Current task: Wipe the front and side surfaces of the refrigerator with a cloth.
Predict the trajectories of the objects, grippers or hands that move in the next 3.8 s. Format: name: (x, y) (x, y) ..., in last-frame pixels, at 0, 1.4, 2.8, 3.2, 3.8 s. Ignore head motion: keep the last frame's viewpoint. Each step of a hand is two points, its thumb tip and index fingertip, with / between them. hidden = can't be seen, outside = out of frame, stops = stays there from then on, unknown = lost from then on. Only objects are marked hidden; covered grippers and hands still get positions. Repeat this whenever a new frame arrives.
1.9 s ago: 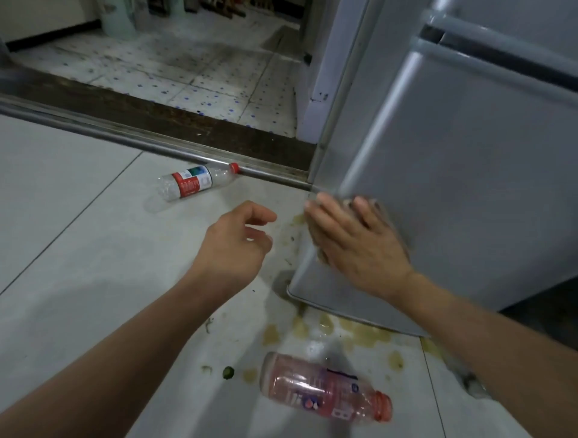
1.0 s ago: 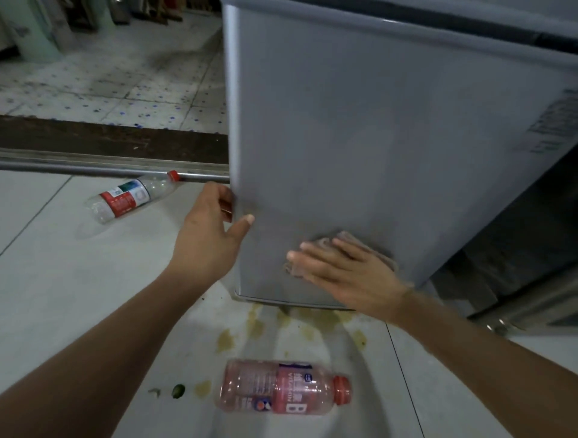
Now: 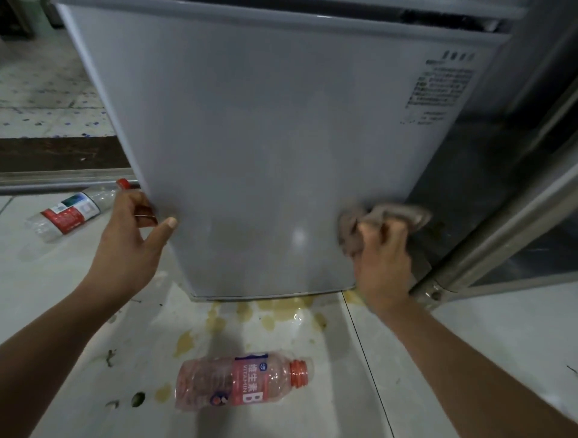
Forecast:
brown cleaning cloth: (375, 224) (324, 268) (209, 233) (220, 288) (225, 287)
left hand: (175, 214)/(158, 200) (187, 252)/(176, 248) (133, 301)/(153, 271) (120, 312)/(143, 288) (145, 309)/(162, 290)
right hand: (366, 236)/(368, 223) (310, 279)/(305, 274) (187, 243)/(166, 228) (206, 316)/(194, 300) (204, 307)/(193, 295)

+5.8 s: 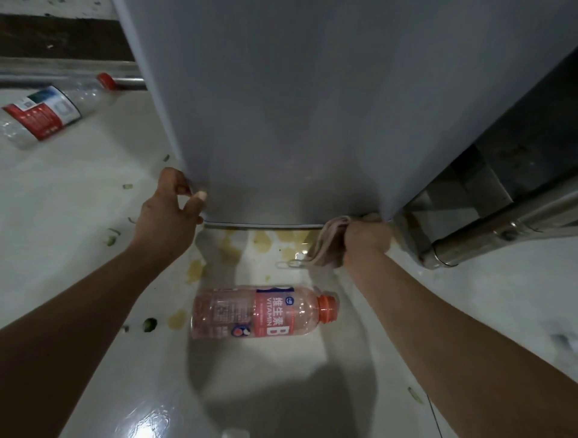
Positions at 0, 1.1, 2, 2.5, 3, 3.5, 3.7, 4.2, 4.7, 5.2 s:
brown cleaning cloth: (336, 239) (425, 227) (431, 189) outside outside hidden hidden hidden hidden hidden
left hand: (202, 188)/(191, 187) (335, 167)/(379, 117) (452, 48)/(494, 19) unknown
right hand: (354, 222)/(356, 219) (454, 211)/(452, 203) (440, 173)/(447, 138) outside unknown

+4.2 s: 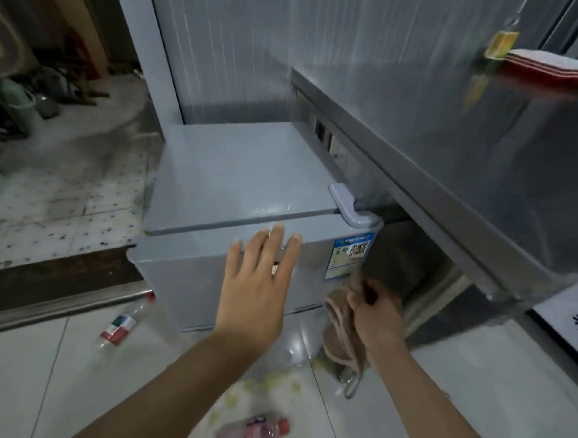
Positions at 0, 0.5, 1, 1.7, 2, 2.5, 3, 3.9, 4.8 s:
brown cleaning cloth: (344, 332) (341, 281) (66, 230) (46, 152) (30, 166) (80, 220) (147, 240) (178, 250) (175, 181)
left hand: (264, 299)/(288, 237) (126, 319)/(142, 221) outside outside/(11, 119) (36, 151)/(89, 140) (105, 176)/(137, 159) (154, 196)/(176, 175) (165, 167)/(178, 142) (176, 156)/(177, 128)
right hand: (349, 292)/(350, 283) (338, 255)/(329, 230) (115, 186)/(101, 152) (90, 144)/(81, 111) (67, 165)/(52, 142) (82, 225)/(91, 208) (162, 245)/(150, 224) (193, 253)/(176, 224) (182, 185)/(179, 160)

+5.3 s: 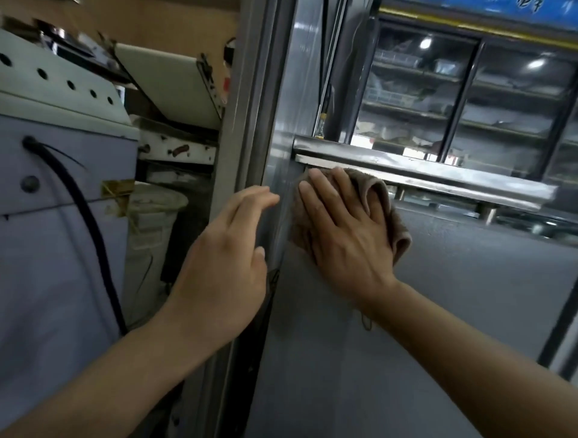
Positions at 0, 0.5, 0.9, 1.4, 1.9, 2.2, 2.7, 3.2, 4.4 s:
brown cleaning cloth: (354, 210) (311, 317) (338, 315) (428, 303) (522, 322) (517, 393) outside (530, 405) (353, 420)
left hand: (257, 247)/(278, 193) (238, 286)/(260, 238) (271, 323)/(277, 260) (296, 346)/(291, 278) (355, 396)/(372, 325) (352, 414)/(372, 337) (362, 425)/(389, 352) outside/(335, 372) outside/(269, 400)
right hand: (305, 223)/(309, 183) (298, 353)/(271, 323) (315, 337)/(298, 303) (393, 319)/(395, 279) (482, 339)/(497, 294) (503, 412)/(514, 367) outside/(521, 429) (499, 417)/(518, 383) (324, 433)/(312, 401)

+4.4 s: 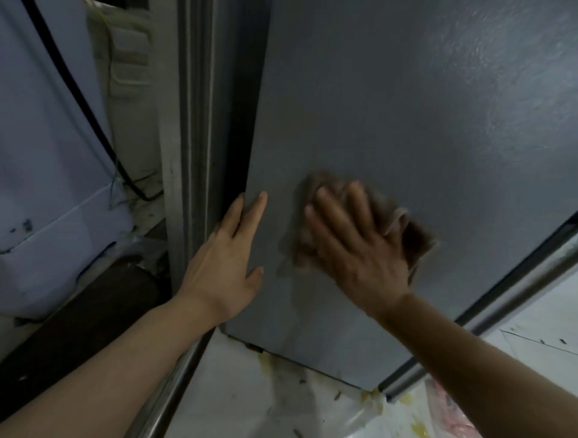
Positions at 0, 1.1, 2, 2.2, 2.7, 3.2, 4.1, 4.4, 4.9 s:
brown cleaning cloth: (359, 226) (292, 184) (298, 263) (297, 301) (340, 327) (397, 320) (386, 380) (429, 341) (403, 353)
left hand: (271, 263)/(260, 185) (204, 275)/(200, 227) (247, 297)/(236, 243) (251, 300)/(235, 243) (260, 304)/(241, 245) (295, 344)/(295, 273) (296, 349)/(333, 299) (267, 365)/(304, 312) (242, 357)/(275, 304)
right hand: (324, 241)/(313, 203) (246, 214)/(240, 176) (289, 283)/(261, 262) (299, 316)/(271, 295) (351, 341)/(307, 326) (392, 339)/(369, 316) (408, 401)/(382, 379) (443, 355)/(429, 347) (417, 367)/(400, 342)

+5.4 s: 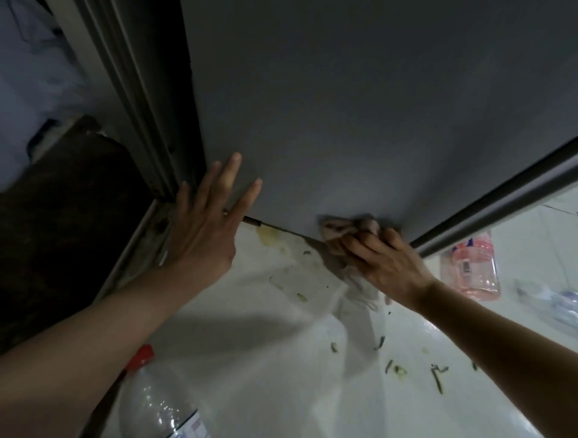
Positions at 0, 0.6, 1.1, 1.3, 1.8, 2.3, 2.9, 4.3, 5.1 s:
brown cleaning cloth: (350, 235) (346, 216) (348, 214) (302, 194) (270, 186) (231, 196) (308, 222) (411, 259) (386, 278)
left hand: (221, 241)/(252, 176) (198, 233)/(220, 166) (194, 231)/(209, 163) (182, 227)/(192, 164) (171, 233)/(184, 198) (170, 230)/(181, 206) (209, 227)/(210, 170) (258, 248)/(293, 208) (366, 229)/(402, 214)
right hand: (368, 241)/(342, 228) (364, 229)/(335, 211) (383, 236)/(337, 209) (305, 209)/(259, 190) (276, 202)/(232, 181) (225, 220)/(190, 201) (326, 232)/(276, 223) (408, 282)/(378, 257) (400, 266)/(417, 258)

